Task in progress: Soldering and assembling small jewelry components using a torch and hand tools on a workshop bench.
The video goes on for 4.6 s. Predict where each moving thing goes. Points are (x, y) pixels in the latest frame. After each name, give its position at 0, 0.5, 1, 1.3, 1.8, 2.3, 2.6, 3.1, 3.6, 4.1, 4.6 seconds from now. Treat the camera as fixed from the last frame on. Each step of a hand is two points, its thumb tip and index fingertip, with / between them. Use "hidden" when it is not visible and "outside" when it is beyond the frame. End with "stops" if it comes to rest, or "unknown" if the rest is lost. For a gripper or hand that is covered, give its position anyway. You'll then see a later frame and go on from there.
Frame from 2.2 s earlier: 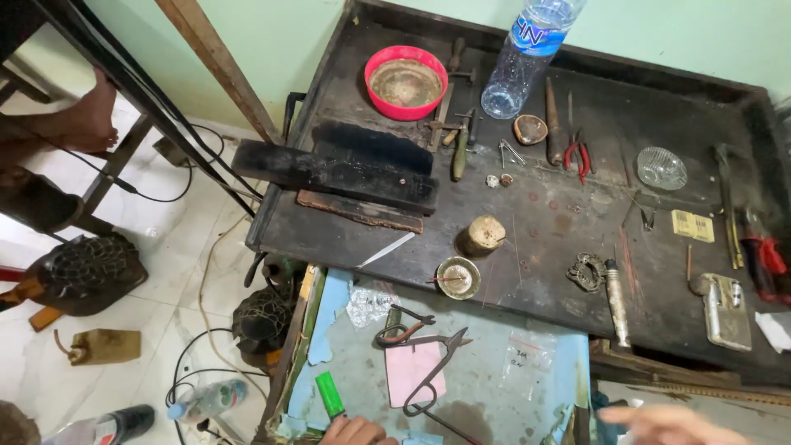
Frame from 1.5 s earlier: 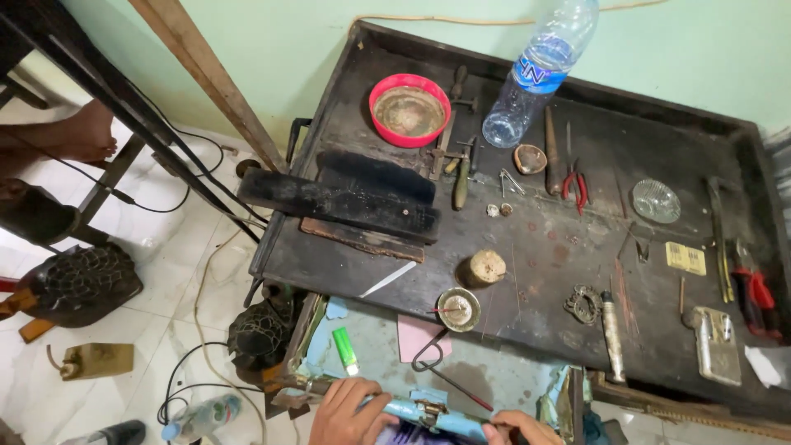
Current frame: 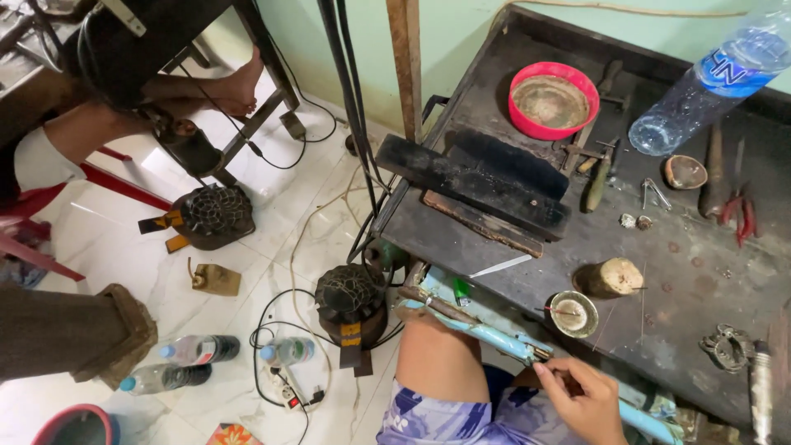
gas soldering torch with hose: (426, 114) (426, 114) (426, 114) (426, 114) (408, 121) (239, 243) (419, 275) (501, 296) (581, 348) (565, 345) (555, 342)
green lighter: (461, 289) (461, 289) (461, 289) (461, 289) (461, 289) (461, 289) (461, 289) (463, 289) (465, 289) (468, 289) (542, 276)
right hand: (539, 367)/(547, 374) (542, 371)/(547, 380) (545, 373)/(551, 381) (549, 373)/(553, 379) (553, 367)/(556, 372) (547, 375)/(547, 379) (452, 378)/(455, 342) (500, 356)/(474, 336) (543, 389)/(529, 362) (534, 396)/(569, 353) (521, 393)/(561, 349)

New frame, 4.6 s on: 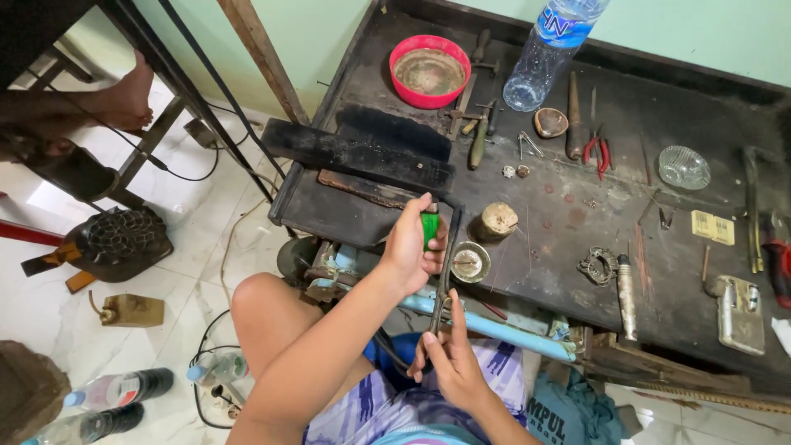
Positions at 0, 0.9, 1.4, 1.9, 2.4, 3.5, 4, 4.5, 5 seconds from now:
gas soldering torch with hose: (444, 282) (427, 268) (391, 223) (398, 221) (399, 212) (400, 221) (405, 212) (396, 206) (395, 209)
green lighter: (429, 225) (406, 246) (390, 259) stops
left hand: (431, 196)/(434, 231) (398, 287)/(392, 270) (373, 281)/(371, 259) (378, 280)/(376, 257) (377, 271)/(375, 249) (377, 282)/(376, 260) (382, 269)/(382, 242) (370, 265)/(371, 237) (371, 262)/(374, 235)
right hand: (427, 338)/(457, 291) (404, 317)/(434, 265) (463, 323)/(456, 298) (505, 314)/(497, 300) (513, 302)/(506, 302) (502, 307)/(494, 308) stops

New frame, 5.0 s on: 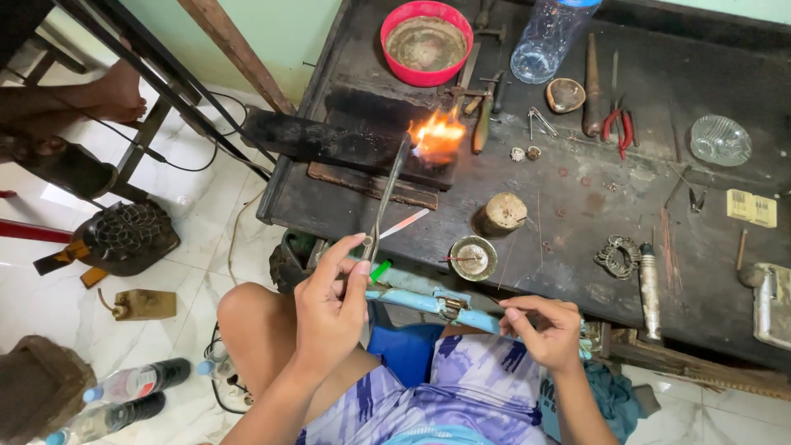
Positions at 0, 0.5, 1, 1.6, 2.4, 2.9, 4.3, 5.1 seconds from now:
gas soldering torch with hose: (377, 222) (370, 225) (386, 231) (371, 220) (387, 230) (365, 215) (372, 214) (415, 248)
left hand: (363, 270)/(365, 240) (356, 278)/(354, 250) (367, 288)/(369, 260) (356, 269)/(358, 240) (370, 278)/(374, 252) (351, 264)/(351, 236) (357, 261)/(358, 233) (393, 296)/(402, 273)

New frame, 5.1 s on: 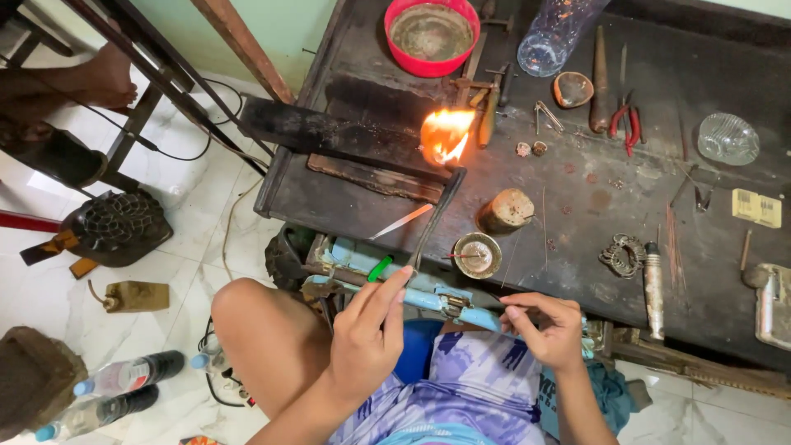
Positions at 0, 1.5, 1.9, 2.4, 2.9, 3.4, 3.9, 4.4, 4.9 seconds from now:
gas soldering torch with hose: (421, 245) (384, 236) (393, 236) (358, 229) (359, 228) (361, 226) (366, 224) (370, 226) (435, 243)
left hand: (398, 295)/(408, 271) (373, 293)/(368, 268) (380, 292)/(377, 268) (351, 280)/(343, 253) (352, 280)/(344, 254) (355, 275)/(348, 247) (359, 269)/(352, 244) (364, 277)/(356, 253) (409, 291)/(429, 270)

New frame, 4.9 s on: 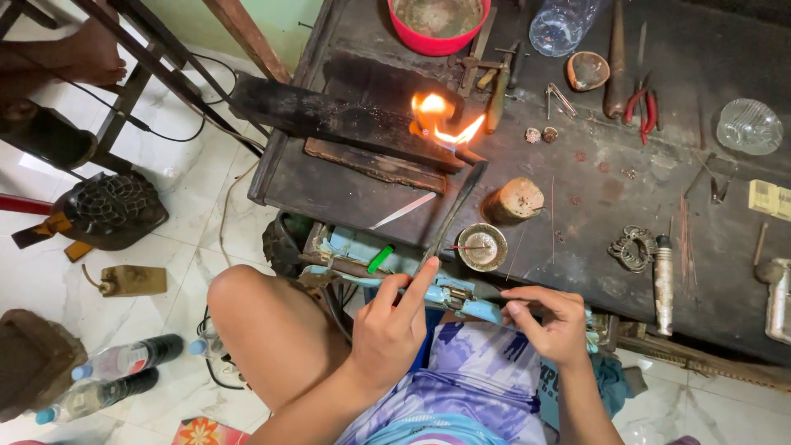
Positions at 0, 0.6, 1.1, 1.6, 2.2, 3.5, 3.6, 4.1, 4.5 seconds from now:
gas soldering torch with hose: (440, 236) (439, 232) (443, 239) (440, 234) (437, 230) (426, 221) (426, 221) (161, 171) (3, 79)
left hand: (411, 286)/(433, 264) (411, 284)/(432, 263) (411, 292)/(434, 273) (407, 285)/(431, 264) (408, 282)/(430, 259) (401, 268)/(423, 247) (402, 268)/(424, 246) (203, 221)/(164, 210) (40, 139)/outside
right hand: (511, 302)/(503, 297) (510, 300)/(504, 297) (508, 301)/(503, 296) (509, 300)/(504, 297) (508, 301)/(503, 296) (510, 304)/(504, 299) (510, 304)/(504, 299) (490, 322)/(495, 313) (486, 333)/(498, 316)

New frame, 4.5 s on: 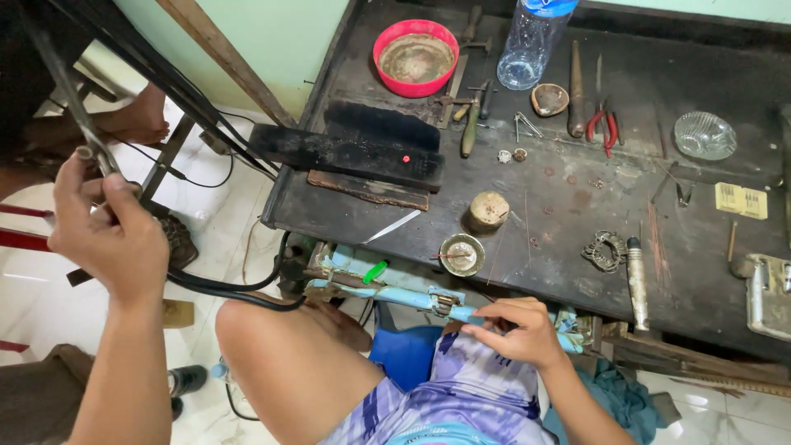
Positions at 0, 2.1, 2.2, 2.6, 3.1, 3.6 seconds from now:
blue-lined workbench drawer: (440, 286) (444, 296) (442, 304) (443, 319) (448, 333) (443, 341)
gas soldering torch with hose: (89, 133) (307, 88) stops
right hand: (464, 331)/(474, 315) (452, 337)/(462, 318) (451, 350)/(457, 331) (446, 385)/(452, 367) (449, 409)/(450, 394) (440, 418)/(443, 406)

